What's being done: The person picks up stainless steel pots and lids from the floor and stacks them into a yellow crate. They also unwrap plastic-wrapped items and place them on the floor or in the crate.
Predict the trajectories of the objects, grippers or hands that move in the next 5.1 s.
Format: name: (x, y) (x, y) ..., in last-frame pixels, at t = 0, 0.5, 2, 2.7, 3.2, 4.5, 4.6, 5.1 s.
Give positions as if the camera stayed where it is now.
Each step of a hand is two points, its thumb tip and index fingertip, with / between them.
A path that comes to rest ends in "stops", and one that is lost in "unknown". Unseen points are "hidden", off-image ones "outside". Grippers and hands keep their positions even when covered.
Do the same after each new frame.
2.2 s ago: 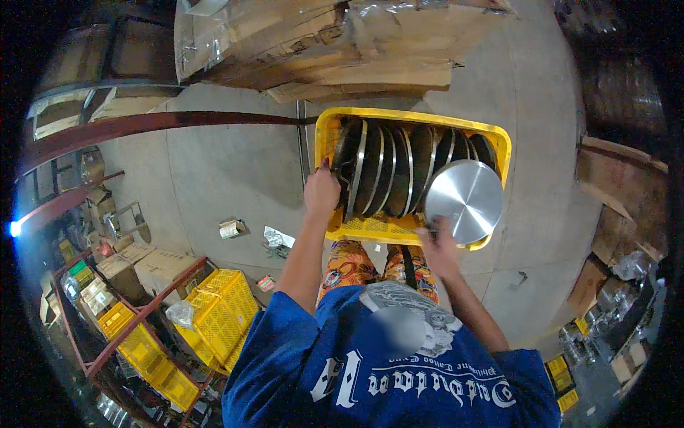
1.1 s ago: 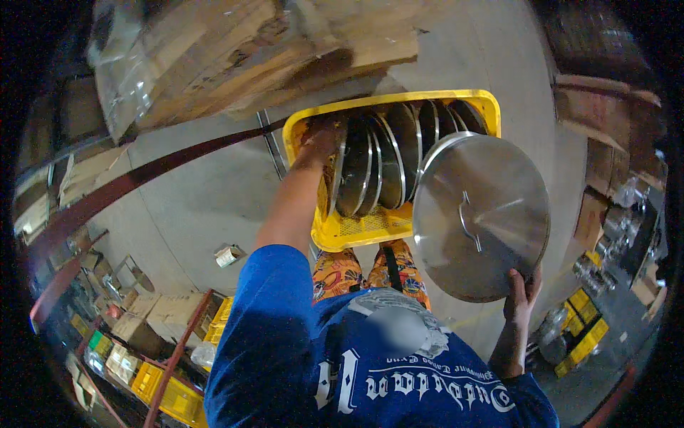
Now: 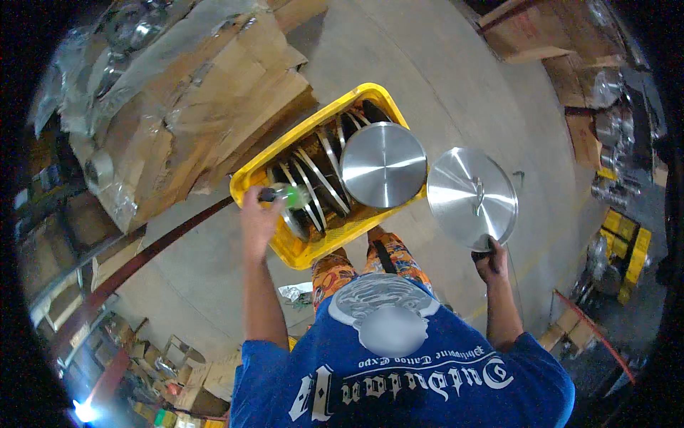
large steel lid with handle: (472, 199) (392, 168) (390, 356) (424, 367) (398, 330) (401, 335) (399, 337) (348, 325)
bottle with green label: (284, 196) (325, 223) (287, 372) stops
left hand: (279, 201)/(265, 190) (297, 263)/(294, 265) (416, 357)/(414, 348) (445, 357)/(440, 357) (468, 318)/(464, 309) (470, 324)/(465, 315) (472, 327)/(467, 318) (484, 324)/(484, 317)
right hand: (492, 238)/(484, 233) (441, 188)/(434, 176) (390, 343)/(389, 340) (429, 369)/(423, 365) (405, 329)/(397, 328) (404, 337)/(400, 330) (402, 340)/(399, 332) (349, 331)/(341, 325)

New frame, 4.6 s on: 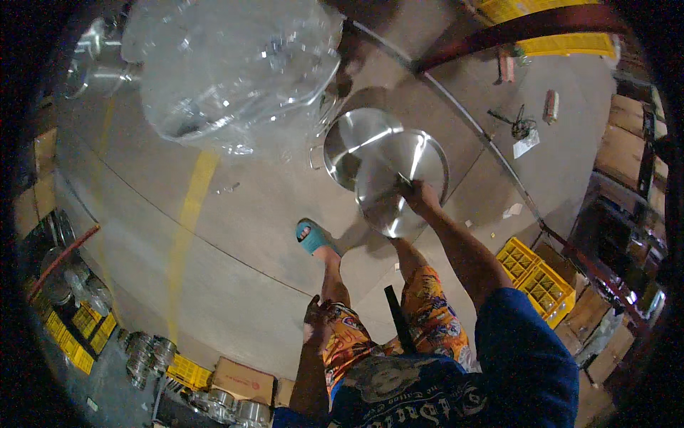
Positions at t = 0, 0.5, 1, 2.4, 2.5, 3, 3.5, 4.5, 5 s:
large steel lid with handle: (401, 183) (531, 250) (531, 329) (547, 306) (548, 303) (557, 302) hidden hidden hidden
left hand: (313, 309)/(318, 298) (330, 348)/(321, 337) (354, 316)/(345, 303) (484, 353)/(469, 347) (483, 352)/(468, 346) (449, 363)/(436, 356) (411, 364)/(402, 357) (447, 357)/(436, 351) (477, 352)/(469, 347)
right hand: (398, 187)/(406, 191) (533, 245)/(534, 240) (538, 331)/(541, 328) (562, 287)/(558, 284) (561, 289)/(557, 286) (568, 285)/(571, 276) (528, 314)/(530, 309) (543, 287)/(539, 286) (540, 228)/(542, 228)

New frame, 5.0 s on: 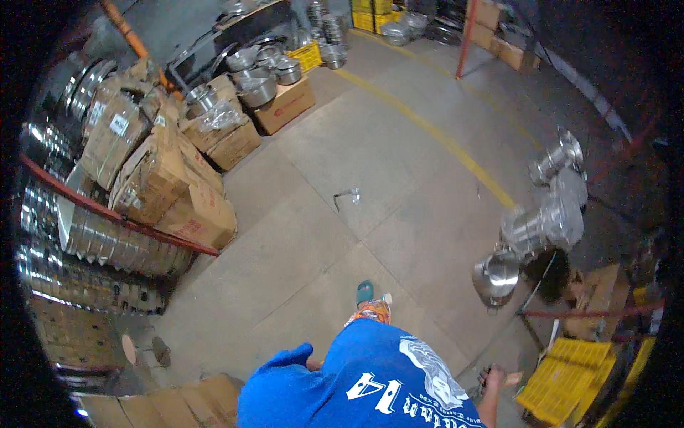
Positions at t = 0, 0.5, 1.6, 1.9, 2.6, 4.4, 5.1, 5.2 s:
round white plastic lid: hidden hidden (263, 82) (263, 82) (263, 82) (248, 35) (289, 19) (289, 21)
left hand: (318, 358)/(319, 350) (324, 279)/(313, 275) (334, 184)/(333, 191) (293, 142)/(290, 144) (271, 99)/(267, 99) (255, 45)/(262, 42) (288, 33)/(289, 36) (287, 33)/(286, 37)
right hand: (493, 364)/(491, 367) (482, 277)/(485, 277) (426, 123)/(428, 126) (412, 113)/(412, 116) (344, 46)/(346, 49) (327, 62)/(329, 65) (297, 16)/(297, 21) (298, 20)/(299, 25)

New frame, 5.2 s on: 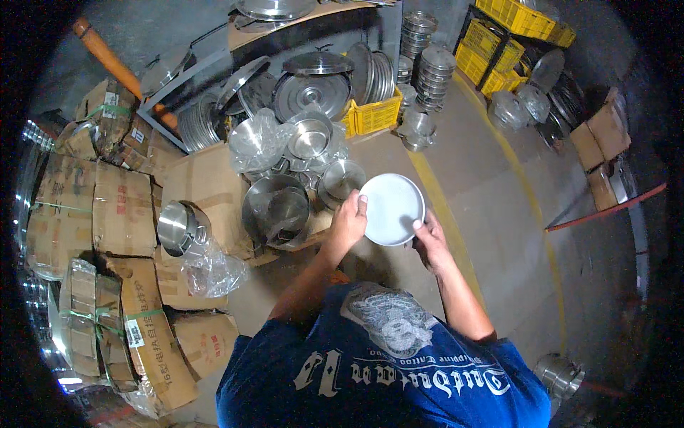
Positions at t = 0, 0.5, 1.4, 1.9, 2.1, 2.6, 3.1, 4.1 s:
round white plastic lid: (391, 210) (389, 230) outside hidden hidden hidden hidden hidden
large two-handled steel stockpot: (277, 212) (276, 209) (308, 228) (288, 217) (283, 222) (277, 225) (276, 222) (338, 280)
medium plastic-wrapped steel pot: (284, 213) (284, 213) (284, 213) (284, 213) (284, 213) (284, 213) (274, 207) (341, 289)
left hand: (368, 200)/(362, 196) (298, 225)/(302, 231) (327, 221)/(328, 224) (305, 252)/(305, 254) (289, 258)/(290, 259) (261, 259)/(259, 260) (254, 260)/(255, 260) (283, 238)/(283, 242)
right hand: (417, 218)/(412, 215) (403, 237)/(400, 239) (430, 423)/(425, 416) (385, 357)/(383, 360) (376, 329)/(379, 331) (341, 269)/(347, 271) (291, 186)/(299, 180) (387, 320)/(385, 322)

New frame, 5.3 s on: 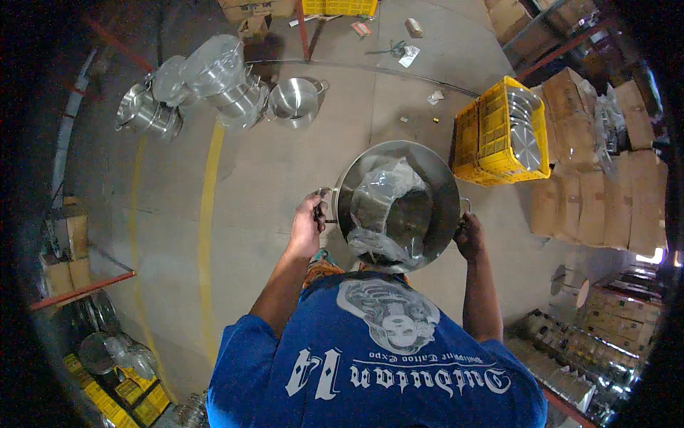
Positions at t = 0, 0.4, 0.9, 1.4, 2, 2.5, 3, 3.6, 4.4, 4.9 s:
large two-handled steel stockpot: (398, 207) (394, 149) (368, 115) (346, 114) stops
medium plastic-wrapped steel pot: (390, 211) (390, 147) (366, 110) (349, 105) (347, 110) (346, 70) (305, 84) (293, 114) (408, 95) (388, 126)
small plastic-wrapped steel pot: hidden hidden hidden hidden hidden (348, 97) (341, 104) (346, 88) (439, 78) (442, 111)
left hand: (316, 198)/(324, 196) (329, 123)/(339, 124) (332, 93)/(331, 98) (322, 93)/(317, 99) (339, 106)/(335, 106) (334, 63)/(334, 66) (289, 98)/(285, 96) (280, 138)/(275, 139) (390, 99)/(388, 101) (377, 135)/(373, 138)
right hand: (465, 213)/(462, 217) (451, 150)/(449, 154) (411, 110)/(408, 114) (384, 108)/(383, 111) (380, 107)/(384, 109) (395, 88)/(392, 91) (348, 116)/(344, 112) (353, 96)/(349, 98) (440, 99)/(448, 96) (440, 129)/(441, 129)

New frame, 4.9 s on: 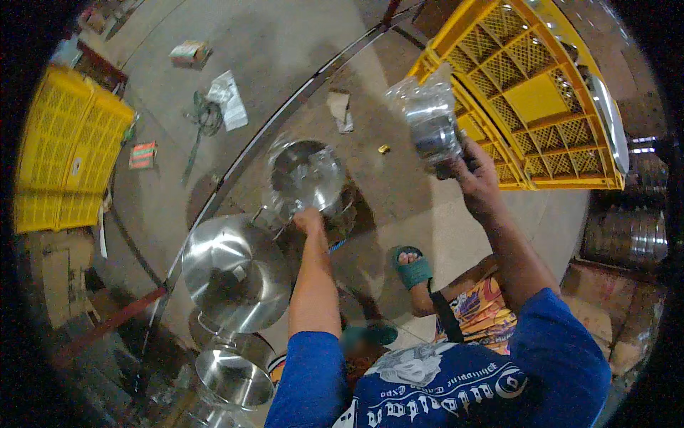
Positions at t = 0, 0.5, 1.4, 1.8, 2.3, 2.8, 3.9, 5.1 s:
medium plastic-wrapped steel pot: (307, 178) (307, 199) (307, 199) (307, 199) (307, 199) (307, 199) (307, 199) hidden
small plastic-wrapped steel pot: (430, 123) (385, 241) (610, 355) (626, 272) hidden hidden hidden hidden
left hand: (310, 205)/(310, 211) (357, 286)/(337, 280) (403, 424)/(395, 414) outside (468, 418)/(458, 413) (557, 386)/(536, 385) (541, 372)/(540, 368) (539, 406)/(539, 401)
right hand: (450, 159)/(444, 143) (398, 265)/(402, 251) (556, 350)/(530, 294) (603, 276)/(601, 263) (656, 175)/(651, 168) unknown

